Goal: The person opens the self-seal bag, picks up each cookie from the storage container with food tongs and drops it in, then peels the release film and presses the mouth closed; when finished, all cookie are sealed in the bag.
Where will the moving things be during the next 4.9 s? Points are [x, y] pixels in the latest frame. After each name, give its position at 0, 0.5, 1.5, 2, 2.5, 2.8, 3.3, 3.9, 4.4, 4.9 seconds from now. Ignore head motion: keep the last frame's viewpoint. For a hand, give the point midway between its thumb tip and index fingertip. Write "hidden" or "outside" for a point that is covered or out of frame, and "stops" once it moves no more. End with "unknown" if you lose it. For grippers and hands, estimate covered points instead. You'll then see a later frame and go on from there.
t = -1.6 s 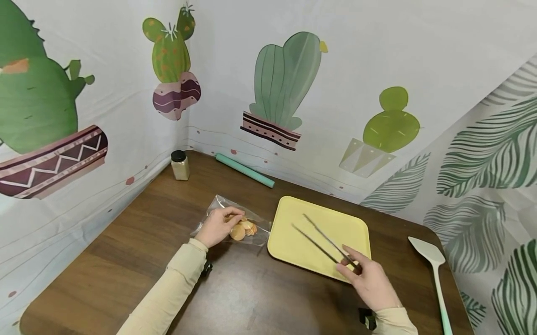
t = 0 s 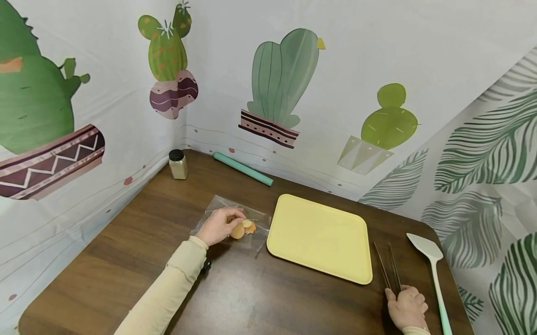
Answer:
clear self-seal bag of cookies: [238, 226] [239, 227] [238, 224] [237, 223] [231, 224] [230, 223] [247, 225] [258, 233] [259, 243] [256, 245]
left hand: [245, 221] [245, 221] [239, 214] [235, 210] [230, 209] [230, 207] [244, 208] [255, 221] [249, 232] [240, 222]
right hand: [400, 292] [399, 294] [391, 280] [350, 257] [313, 249] [292, 246] [275, 229] [290, 217] [287, 215] [280, 215]

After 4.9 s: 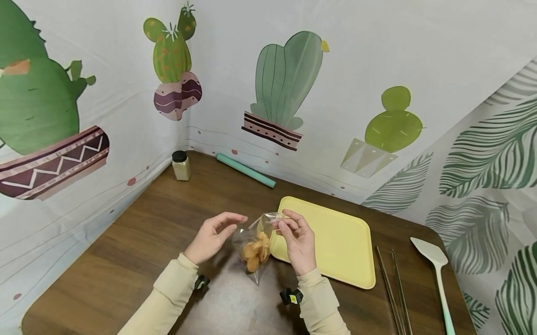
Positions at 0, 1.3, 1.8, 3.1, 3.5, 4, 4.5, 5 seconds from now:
clear self-seal bag of cookies: [258, 248] [254, 246] [249, 242] [250, 236] stops
left hand: [242, 224] [248, 220] [248, 221] [230, 211] [234, 211] [235, 215] [236, 215] [243, 216]
right hand: [282, 218] [272, 235] [261, 234] [283, 226] [282, 223] [283, 224] [286, 222] [272, 222]

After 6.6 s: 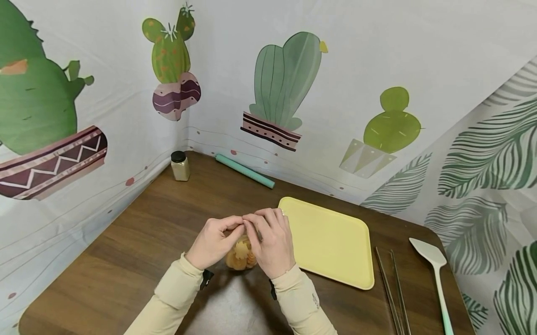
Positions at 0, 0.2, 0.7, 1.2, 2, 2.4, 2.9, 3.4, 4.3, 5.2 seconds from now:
thin clear release film strip: hidden hidden hidden hidden hidden [254, 221] [266, 215] [276, 216] [294, 215] [305, 215]
left hand: [248, 228] [248, 228] [248, 228] [250, 227] [250, 227] [249, 226] [246, 223] [241, 219] [233, 215] [233, 214]
right hand: [245, 220] [246, 219] [244, 220] [246, 220] [250, 219] [257, 217] [277, 215] [294, 215] [322, 214] [340, 215]

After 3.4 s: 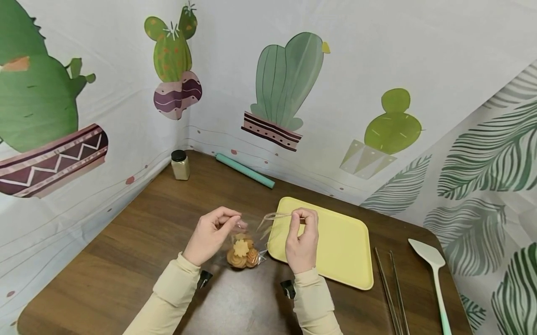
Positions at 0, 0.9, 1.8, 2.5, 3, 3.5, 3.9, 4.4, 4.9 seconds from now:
thin clear release film strip: [277, 216] [295, 216] [306, 215] [316, 212] [304, 243] [280, 265] [270, 289] stops
left hand: [242, 219] [234, 215] [233, 214] [233, 213] [232, 212] [231, 213] stops
right hand: [294, 215] [322, 214] [341, 215] [356, 219] [329, 226] [293, 242] [282, 242] [268, 212] [262, 216]

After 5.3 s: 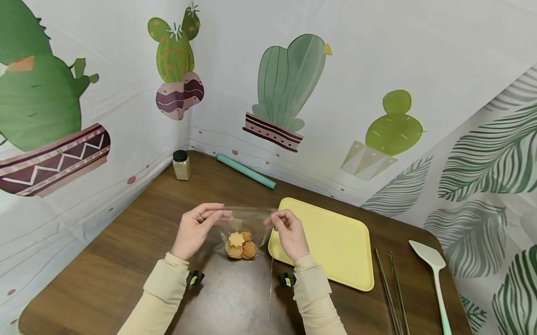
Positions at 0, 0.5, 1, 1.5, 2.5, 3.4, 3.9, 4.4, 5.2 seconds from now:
left hand: [223, 210] [225, 214] [237, 214] [239, 212] [240, 213] [247, 213] [242, 213] [224, 208] [232, 213]

